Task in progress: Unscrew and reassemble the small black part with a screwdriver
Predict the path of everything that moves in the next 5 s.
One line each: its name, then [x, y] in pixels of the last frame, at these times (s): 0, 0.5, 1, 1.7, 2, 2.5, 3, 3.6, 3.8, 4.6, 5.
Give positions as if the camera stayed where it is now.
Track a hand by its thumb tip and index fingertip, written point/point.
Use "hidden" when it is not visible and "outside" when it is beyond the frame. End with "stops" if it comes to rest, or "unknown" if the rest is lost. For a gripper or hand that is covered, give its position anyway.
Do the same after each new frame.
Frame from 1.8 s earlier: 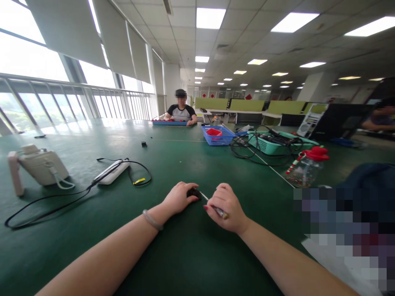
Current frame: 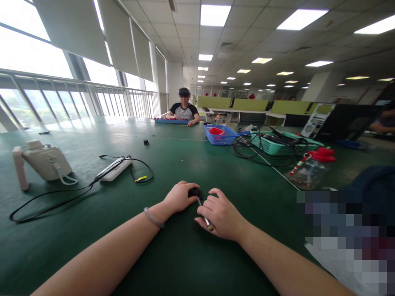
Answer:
small silver screwdriver: [206, 216] [198, 219] [203, 213] [208, 200] [216, 188] [218, 188] [217, 192] [210, 207] [209, 204] [215, 192] [216, 191]
left hand: [197, 198]/[200, 187] [197, 198]/[199, 188] [195, 197]/[198, 188] [199, 197]/[198, 184] [198, 200]/[196, 177] [198, 200]/[202, 188] stops
right hand: [198, 219]/[200, 217] [196, 223]/[194, 218] [201, 214]/[196, 208] [207, 201]/[202, 199] [213, 189]/[211, 188] [217, 185]/[215, 187] [214, 191]/[212, 194] [206, 209]/[203, 210] [205, 207]/[202, 207] [212, 193]/[210, 193] [213, 190]/[210, 193]

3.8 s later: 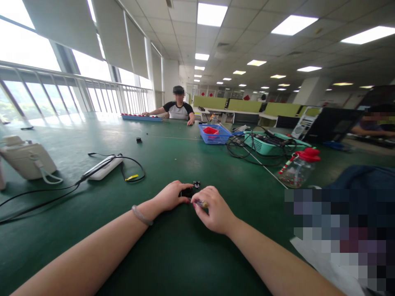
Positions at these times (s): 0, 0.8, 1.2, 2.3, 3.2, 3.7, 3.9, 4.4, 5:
small silver screwdriver: [200, 202] [206, 190] [207, 189] [214, 186] [217, 184] [212, 188] [212, 189] [209, 191] [210, 192]
small black plastic housing: [189, 193] [191, 194] [190, 191] [191, 194] [158, 198] [122, 188] stops
left hand: [190, 199]/[193, 185] [190, 199]/[193, 185] [191, 196]/[195, 186] [196, 199]/[197, 183] [160, 200]/[163, 196] [125, 189]/[126, 186] stops
right hand: [195, 205]/[192, 205] [202, 191]/[201, 191] [204, 188]/[201, 191] [214, 181]/[211, 186] [218, 179]/[215, 184] [211, 184]/[209, 190] [210, 185]/[208, 191] [208, 187]/[206, 193] [208, 187]/[207, 195]

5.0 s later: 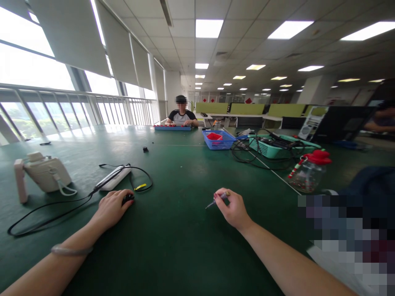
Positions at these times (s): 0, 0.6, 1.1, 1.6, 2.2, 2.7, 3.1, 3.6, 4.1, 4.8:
small black plastic housing: [130, 197] [121, 205] [120, 204] [120, 204] [120, 204] [120, 204] [120, 204] [120, 201] [120, 203] [136, 199]
flat black plastic piece: hidden hidden [108, 208] hidden hidden [107, 204] [105, 196] [115, 201] [113, 203] [130, 199]
left hand: [133, 199]/[133, 194] [124, 192]/[124, 186] [113, 192]/[117, 189] [117, 199]/[122, 194] [121, 198]/[119, 197] [107, 206]/[110, 196] [109, 199]/[110, 188] [120, 203]/[123, 188] [114, 205]/[123, 192] [134, 201]/[138, 192]

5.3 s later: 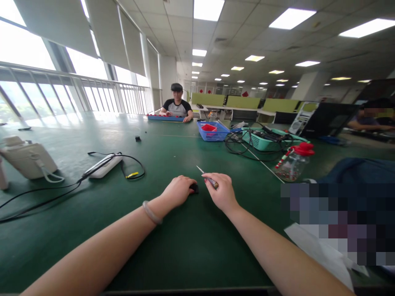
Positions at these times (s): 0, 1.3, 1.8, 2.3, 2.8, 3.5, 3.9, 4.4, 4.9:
small silver screwdriver: [208, 178] [199, 206] [208, 192] [206, 199] [207, 197] [206, 196] [208, 190] [211, 185] [211, 186]
small black insert with metal contacts: hidden hidden hidden hidden [194, 183] [194, 183] [193, 179] [202, 174] [202, 174]
right hand: [206, 179]/[202, 177] [191, 206]/[195, 208] [202, 186]/[203, 194] [202, 202]/[199, 200] [203, 198]/[203, 201] [202, 195]/[202, 198] [204, 189]/[204, 192] [207, 179]/[208, 188] [205, 178]/[208, 188]

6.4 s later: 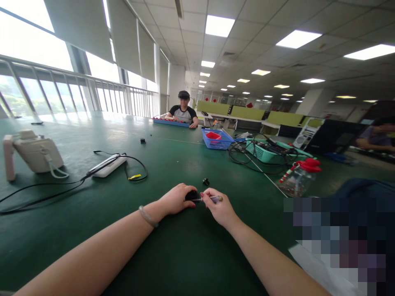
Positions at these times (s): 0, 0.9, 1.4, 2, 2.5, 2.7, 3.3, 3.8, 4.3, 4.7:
small silver screwdriver: [208, 199] [209, 197] [208, 197] [218, 186] [217, 188] [216, 188] [210, 192] [220, 186] stops
small black plastic housing: [194, 196] [195, 195] [195, 193] [192, 195] [193, 195] [193, 196] [193, 199] [193, 201] [167, 201] [117, 185]
small black insert with metal contacts: [206, 183] [206, 183] [206, 183] [206, 183] [206, 183] [206, 183] [188, 191] hidden hidden hidden
left hand: [195, 206]/[197, 192] [197, 202]/[199, 191] [197, 196]/[200, 188] [184, 188]/[187, 188] [192, 192]/[194, 183] [197, 203]/[202, 192] [190, 195]/[192, 183] [198, 206]/[199, 199] [170, 204]/[171, 199] [120, 186]/[119, 182]
right hand: [202, 194]/[203, 202] [203, 193]/[204, 198] [203, 194]/[202, 197] [214, 186]/[212, 185] [212, 188]/[211, 185] [212, 189]/[211, 185] [208, 189]/[204, 191] [222, 180]/[217, 186] [221, 181]/[215, 187] [219, 181]/[215, 188]

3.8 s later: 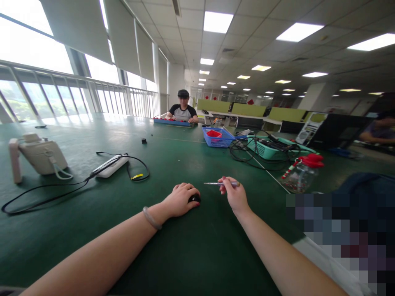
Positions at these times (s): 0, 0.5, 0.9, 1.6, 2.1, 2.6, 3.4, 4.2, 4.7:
small black plastic housing: [195, 199] [169, 200] [120, 185] [111, 188] stops
left hand: [200, 204]/[201, 197] [172, 203]/[173, 198] [122, 186]/[122, 183] [107, 184]/[109, 175] [105, 184]/[111, 174] [105, 183]/[108, 174] [113, 180]/[104, 181] [114, 182]/[109, 180] [117, 182]/[112, 179]

